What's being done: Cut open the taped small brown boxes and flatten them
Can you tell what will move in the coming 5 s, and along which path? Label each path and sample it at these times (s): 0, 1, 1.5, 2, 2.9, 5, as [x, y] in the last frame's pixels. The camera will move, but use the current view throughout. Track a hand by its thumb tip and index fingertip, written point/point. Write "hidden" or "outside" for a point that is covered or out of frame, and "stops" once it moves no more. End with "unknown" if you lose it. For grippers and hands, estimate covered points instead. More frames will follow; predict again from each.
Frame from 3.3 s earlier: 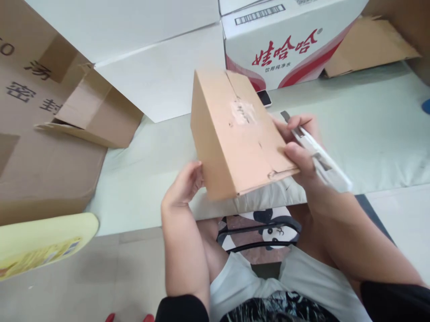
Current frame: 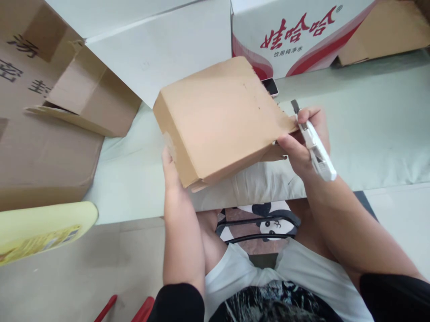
small brown cardboard box: [222, 121] [247, 161] hidden hidden [193, 91] hidden
white utility knife: [314, 145] [343, 139] [275, 154] [249, 160] stops
right hand: [275, 140]/[289, 124] [302, 114]/[323, 113] unknown

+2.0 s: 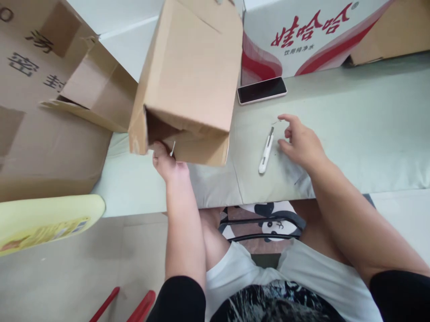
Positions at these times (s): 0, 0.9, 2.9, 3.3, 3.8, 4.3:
small brown cardboard box: [97, 91] [97, 91] [97, 91] [101, 103] [139, 115] [224, 166]
right hand: [278, 144]/[276, 122] [289, 119]/[284, 110] [270, 91]/[271, 82] [80, 117]/[76, 112] [127, 136]/[138, 138] [244, 208]/[239, 208]

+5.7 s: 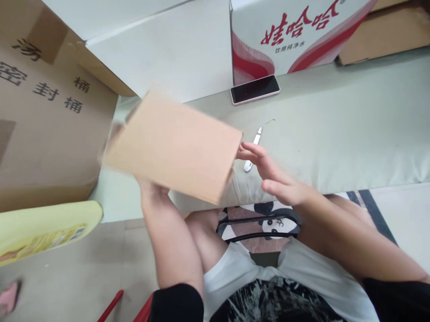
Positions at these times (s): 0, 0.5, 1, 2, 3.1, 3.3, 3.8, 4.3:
small brown cardboard box: [176, 148] [211, 140] [205, 152] [230, 157] [208, 150] [218, 144] [209, 138] [214, 143]
white utility knife: [254, 148] [254, 148] [254, 148] [317, 157] [344, 145] [273, 140] [255, 128] [255, 128]
right hand: [258, 189]/[233, 148] [247, 169]/[231, 143] [246, 148]/[246, 137] [272, 148]/[265, 142] [288, 117]/[290, 113] [276, 138]/[269, 127] [253, 159]/[247, 144] [265, 156]/[273, 140]

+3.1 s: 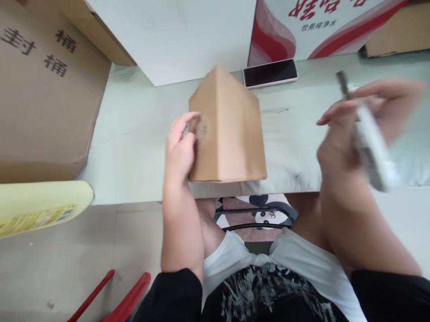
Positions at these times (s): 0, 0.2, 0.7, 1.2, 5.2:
small brown cardboard box: [227, 130] [231, 126] [225, 116] [228, 123] hidden
white utility knife: [368, 139] [284, 131] [263, 146] stops
left hand: [202, 125]/[202, 117] [187, 123]/[192, 123] [185, 125]/[188, 120] [172, 123]/[162, 136] [170, 116]/[182, 113]
right hand: [317, 102]/[313, 100] [289, 129]/[282, 116] [268, 147]/[260, 131] [288, 143]/[291, 128] outside

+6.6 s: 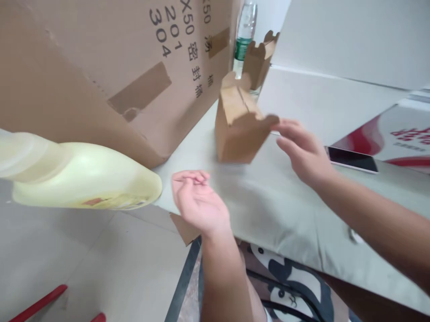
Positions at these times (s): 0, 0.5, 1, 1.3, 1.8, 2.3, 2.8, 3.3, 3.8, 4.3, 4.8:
small brown cardboard box with torn seam: [241, 123] [341, 234] [378, 234] [389, 251] [379, 229] [368, 229] [316, 208] [356, 198] [360, 209] [360, 209] [374, 216]
white utility knife: [355, 236] [355, 236] [355, 236] [355, 236] [355, 236] [355, 236] [355, 236] [355, 236] [352, 205] outside outside
left hand: [191, 177]/[196, 183] [338, 185]/[326, 174] [362, 183]/[339, 171] [358, 186]/[345, 180] [360, 178]/[317, 181] [347, 183]/[327, 170] [278, 165]/[283, 160] [317, 195]/[297, 190] [372, 212]/[351, 187] [373, 211]/[353, 187] [386, 217]/[366, 194]
right hand: [271, 139]/[265, 134] outside outside/[382, 294] outside outside outside/[402, 265] [409, 228]/[357, 206] outside/[426, 232] [357, 214]/[355, 201] outside/[420, 199] outside

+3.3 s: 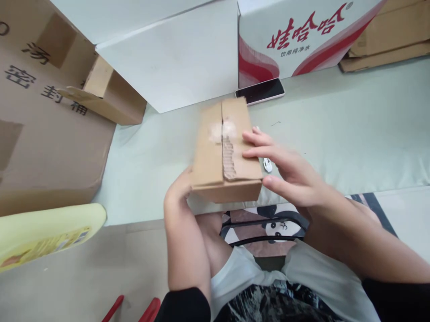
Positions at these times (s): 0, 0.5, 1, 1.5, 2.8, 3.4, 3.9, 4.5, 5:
small brown cardboard box with torn seam: [227, 150] [236, 157] [236, 157] [246, 158] stops
white utility knife: [265, 157] [263, 145] [294, 127] [326, 143] hidden [305, 188] [297, 185] [299, 187] [296, 188]
left hand: [209, 161]/[205, 161] [225, 161]/[222, 141] [224, 160]/[223, 142] [233, 161]/[232, 142] [240, 163]/[238, 143] stops
right hand: [256, 187]/[239, 166] [261, 154]/[265, 140] [290, 133]/[277, 122] [347, 122]/[290, 130] unknown

